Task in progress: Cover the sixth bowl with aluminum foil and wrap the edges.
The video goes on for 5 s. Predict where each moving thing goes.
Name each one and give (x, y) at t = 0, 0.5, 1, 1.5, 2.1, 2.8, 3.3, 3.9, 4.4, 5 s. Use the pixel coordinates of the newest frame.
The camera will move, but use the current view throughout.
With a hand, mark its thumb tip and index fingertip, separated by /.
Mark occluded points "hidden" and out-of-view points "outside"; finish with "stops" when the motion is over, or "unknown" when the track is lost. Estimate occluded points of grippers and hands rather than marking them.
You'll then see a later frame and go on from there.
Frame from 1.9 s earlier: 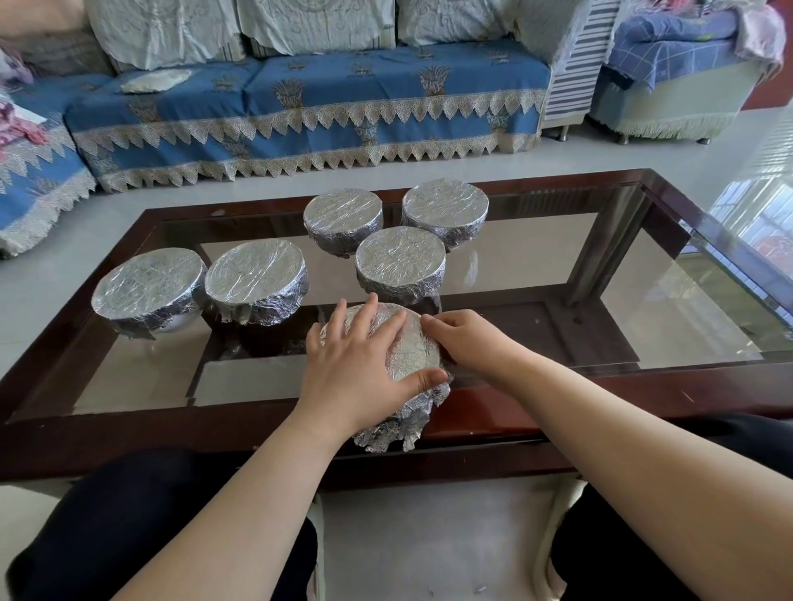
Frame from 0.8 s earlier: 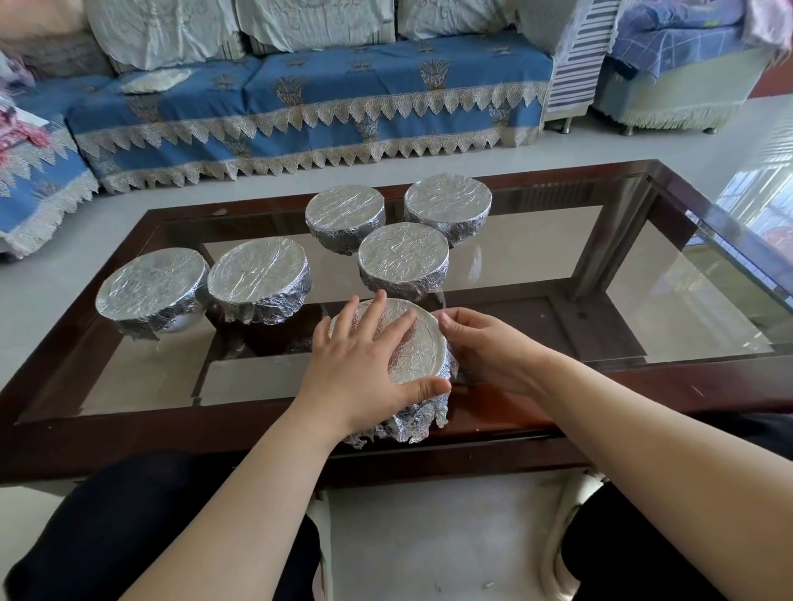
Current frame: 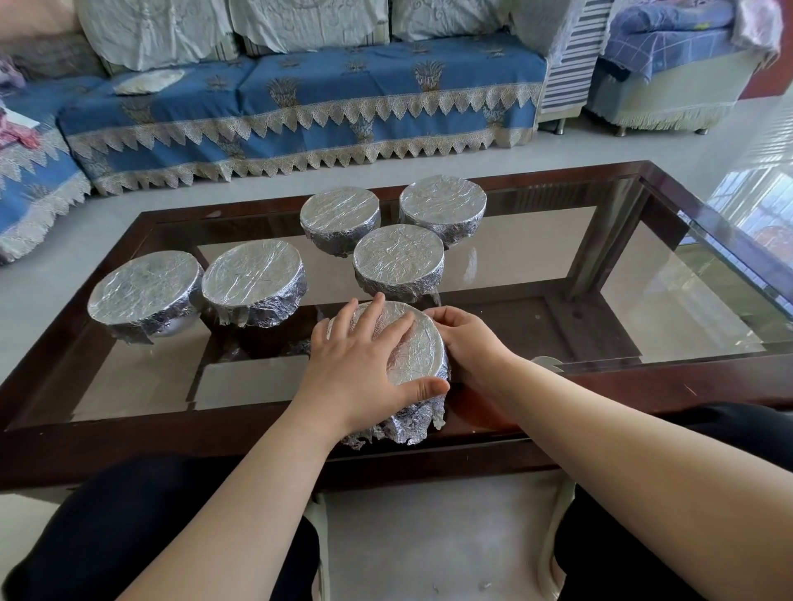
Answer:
left hand: (442, 383)/(411, 303) (445, 380)/(409, 304) (447, 368)/(404, 300) (445, 378)/(411, 300) (439, 377)/(417, 305) (441, 375)/(415, 303) (444, 373)/(415, 303) (442, 372)/(413, 302) (444, 351)/(397, 301) (422, 348)/(394, 302)
right hand: (413, 323)/(417, 324) (416, 324)/(420, 317) (430, 298)/(426, 314) (413, 319)/(417, 308) (425, 322)/(413, 325) (430, 322)/(408, 317) (429, 317)/(412, 320) (418, 320)/(413, 324) (418, 302)/(417, 307) (421, 312)/(412, 318)

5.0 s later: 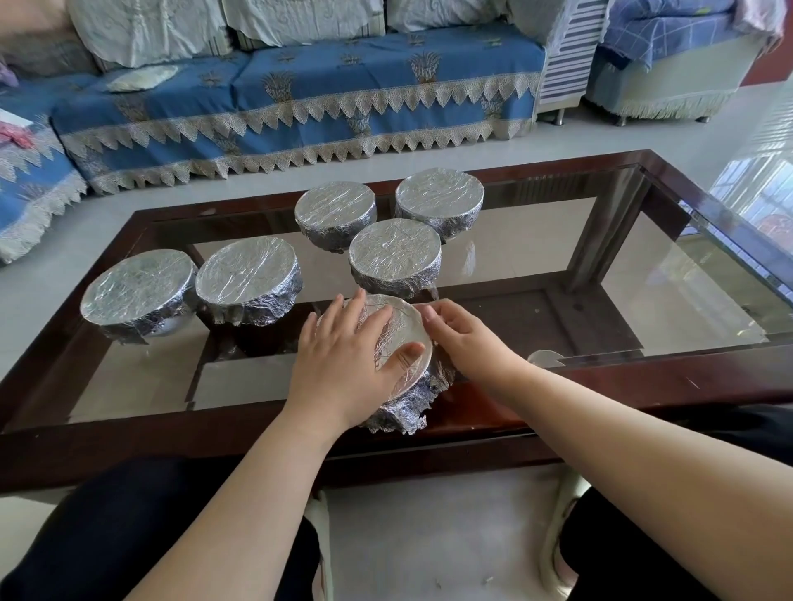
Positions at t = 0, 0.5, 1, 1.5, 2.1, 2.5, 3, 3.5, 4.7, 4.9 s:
left hand: (418, 345)/(390, 299) (423, 348)/(391, 298) (424, 349)/(389, 298) (425, 348)/(389, 297) (424, 341)/(385, 296) (419, 354)/(374, 298) (412, 364)/(373, 299) (414, 357)/(370, 298) (411, 332)/(359, 298) (409, 339)/(361, 306)
right hand: (418, 309)/(408, 315) (423, 321)/(409, 326) (420, 314)/(419, 332) (418, 311)/(418, 323) (436, 309)/(409, 323) (421, 314)/(422, 311) (432, 328)/(420, 328) (424, 317)/(416, 323) (424, 319)/(418, 321) (422, 324)/(413, 319)

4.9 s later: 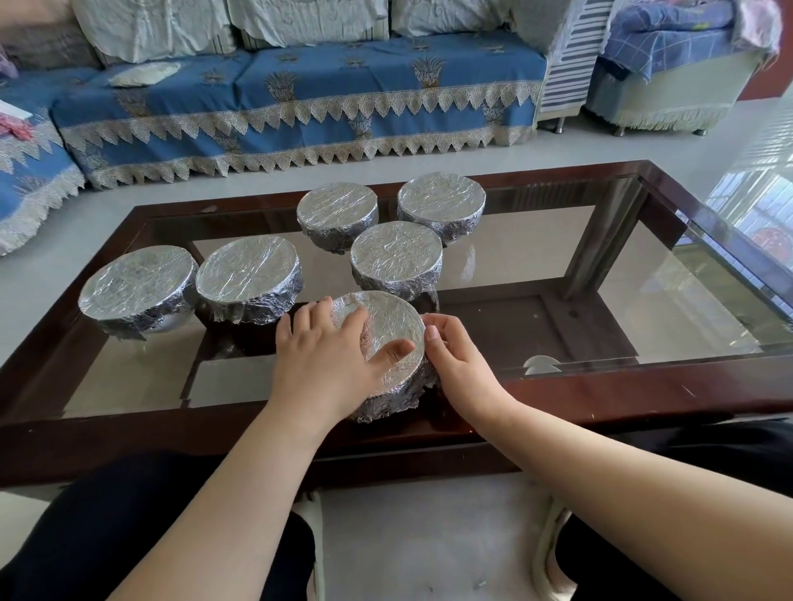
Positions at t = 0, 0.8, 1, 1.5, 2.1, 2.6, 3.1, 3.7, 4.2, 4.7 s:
left hand: (410, 340)/(362, 307) (407, 336)/(361, 306) (407, 336)/(361, 307) (409, 335)/(360, 308) (406, 322)/(354, 306) (431, 377)/(397, 299) (432, 379)/(398, 300) (432, 375)/(397, 300) (435, 373)/(394, 300) (431, 352)/(384, 300)
right hand: (423, 326)/(414, 321) (419, 325)/(399, 326) (414, 323)/(398, 326) (415, 323)/(415, 324) (430, 327)/(420, 327) (427, 319)/(411, 315) (432, 325)/(417, 334) (421, 322)/(416, 337) (430, 312)/(423, 318) (426, 310)/(420, 313)

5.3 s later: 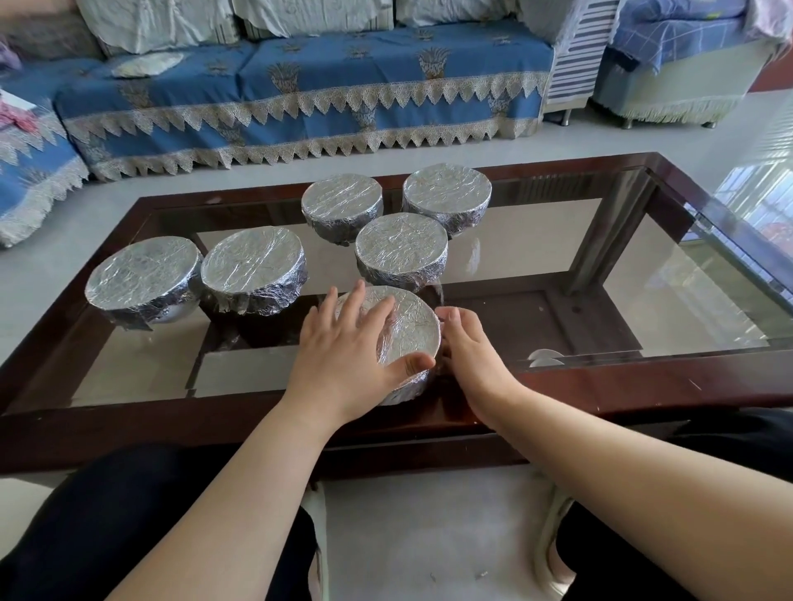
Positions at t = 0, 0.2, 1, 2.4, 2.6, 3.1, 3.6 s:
foil-covered bowl: (382, 342) (382, 342) (382, 342) (382, 339) (381, 338) (373, 343) (352, 323)
left hand: (430, 357)/(391, 288) (430, 357)/(391, 290) (434, 355)/(392, 290) (425, 325)/(382, 292) (411, 317)/(375, 291) (328, 330)/(331, 334) (308, 338)/(303, 329)
right hand: (443, 301)/(430, 308) (446, 319)/(425, 314) (422, 325)/(423, 329) (440, 335)/(413, 329) (444, 323)/(423, 312) (410, 337)/(426, 354) (394, 309)/(417, 336)

